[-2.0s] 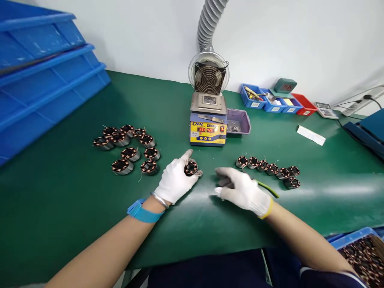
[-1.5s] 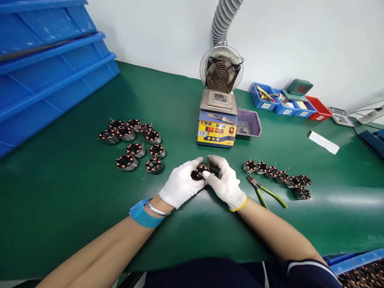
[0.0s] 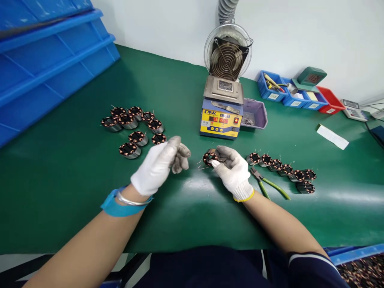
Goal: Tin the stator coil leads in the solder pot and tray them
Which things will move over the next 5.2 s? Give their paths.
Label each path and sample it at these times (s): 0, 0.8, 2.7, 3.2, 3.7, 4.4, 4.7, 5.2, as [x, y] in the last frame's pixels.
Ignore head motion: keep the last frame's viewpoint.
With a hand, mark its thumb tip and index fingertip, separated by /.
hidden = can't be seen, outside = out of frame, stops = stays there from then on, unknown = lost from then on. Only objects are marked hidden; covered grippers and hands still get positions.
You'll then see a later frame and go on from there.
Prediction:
copper-wound stator: [211, 158] [212, 157] [203, 115] [198, 149] [234, 71] [229, 73] [233, 69] [306, 184]
copper-wound stator: [159, 139] [159, 139] [159, 139] [159, 139] [160, 140] [195, 150] [196, 150] [198, 162]
left hand: [181, 144]/[188, 158] [187, 159]/[189, 169] [203, 157]/[194, 139] [199, 160]/[188, 135] [192, 153]/[180, 133] [201, 162]/[195, 151] [201, 162]/[196, 153] [207, 166]/[199, 161]
right hand: [211, 162]/[217, 149] [212, 160]/[218, 149] [203, 115]/[209, 98] [196, 148]/[201, 147] [231, 75]/[235, 69] [228, 76]/[230, 72] [229, 74]/[233, 70] [302, 178]/[298, 175]

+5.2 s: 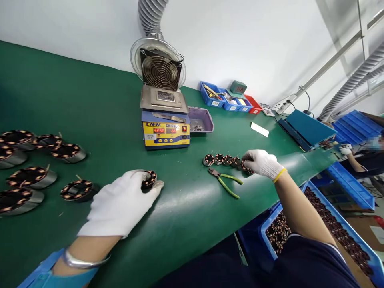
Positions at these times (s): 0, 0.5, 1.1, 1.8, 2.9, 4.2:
copper-wound stator: [149, 180] [147, 180] [143, 180] [140, 188] [155, 182] [170, 140]
left hand: [159, 180]/[149, 179] [151, 183]/[147, 180] [157, 182]/[148, 173] [167, 187]/[151, 191] [152, 188]/[155, 175] [144, 181]/[143, 192]
right hand: [244, 163]/[242, 162] [200, 182]/[201, 170] [149, 185]/[149, 172] [171, 176]/[164, 171] [161, 188]/[162, 165] [171, 144]/[173, 128]

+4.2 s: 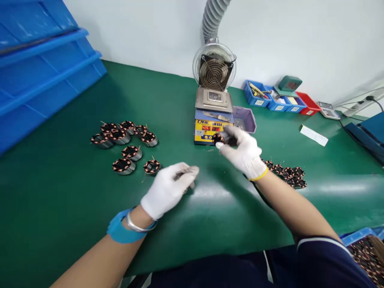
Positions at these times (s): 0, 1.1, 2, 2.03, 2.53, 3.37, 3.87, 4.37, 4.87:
copper-wound stator: [220, 139] [221, 78] [216, 110] [215, 111] [222, 90] [225, 87] [265, 134] [300, 194] [296, 191]
copper-wound stator: [152, 167] [152, 167] [152, 167] [153, 167] [163, 167] [178, 166] [189, 173] [181, 168] [193, 173]
left hand: [195, 172]/[192, 181] [204, 176]/[203, 168] [197, 169]/[183, 147] [194, 167]/[179, 146] [194, 172]/[188, 157] [181, 164]/[175, 164] [194, 177]/[189, 164] [197, 176]/[190, 164] [208, 179]/[199, 165]
right hand: [218, 143]/[221, 128] [220, 89]/[220, 75] unknown

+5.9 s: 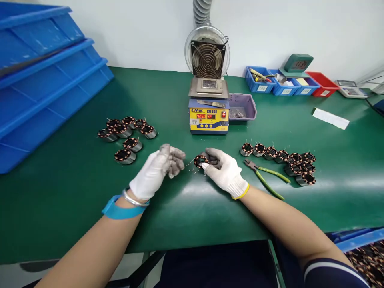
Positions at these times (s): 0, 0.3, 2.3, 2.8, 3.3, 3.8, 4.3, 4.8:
copper-wound stator: [201, 162] [203, 159] [189, 82] [171, 142] [216, 68] [218, 74] [217, 73] [245, 74]
left hand: [174, 149]/[184, 157] [192, 161]/[188, 172] [193, 150]/[192, 141] [181, 152]/[174, 133] [197, 157]/[191, 139] [199, 158]/[193, 141] [199, 158]/[193, 140] [199, 158]/[195, 145]
right hand: [202, 164]/[205, 151] [203, 163]/[206, 149] [198, 87]/[200, 75] [178, 139]/[184, 146] [219, 71]/[225, 71] [219, 80]/[224, 79] [219, 77]/[224, 78] [247, 74]/[244, 78]

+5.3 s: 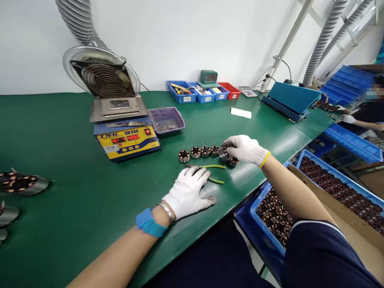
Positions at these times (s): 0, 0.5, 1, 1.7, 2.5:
green-handled cutting pliers: [207, 172] [170, 189] [171, 186] stops
left hand: [214, 198]/[211, 173] [178, 200]/[173, 187] [181, 205]/[178, 191] stops
right hand: [230, 151]/[223, 148] [219, 159]/[223, 144] [210, 166]/[218, 148] [223, 169]/[222, 147] [214, 161]/[220, 151]

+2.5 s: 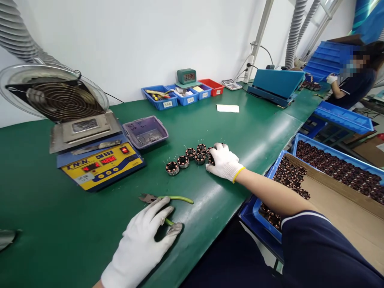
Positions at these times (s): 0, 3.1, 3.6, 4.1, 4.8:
bunch of copper-wound stators: [214, 156] [315, 194] [328, 206] hidden hidden
bunch of copper-wound stators: [192, 156] [192, 156] [192, 156] [192, 156] [182, 160]
right hand: [207, 166]/[211, 154] [311, 201]/[317, 191] [318, 208]/[325, 198] [297, 188]/[305, 171] [172, 173]/[185, 150]

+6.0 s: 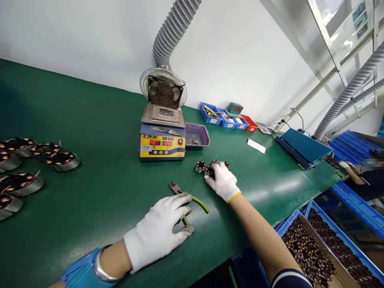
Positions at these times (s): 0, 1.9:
bunch of copper-wound stators: [212, 170] outside
right hand: [207, 177]/[211, 168] outside

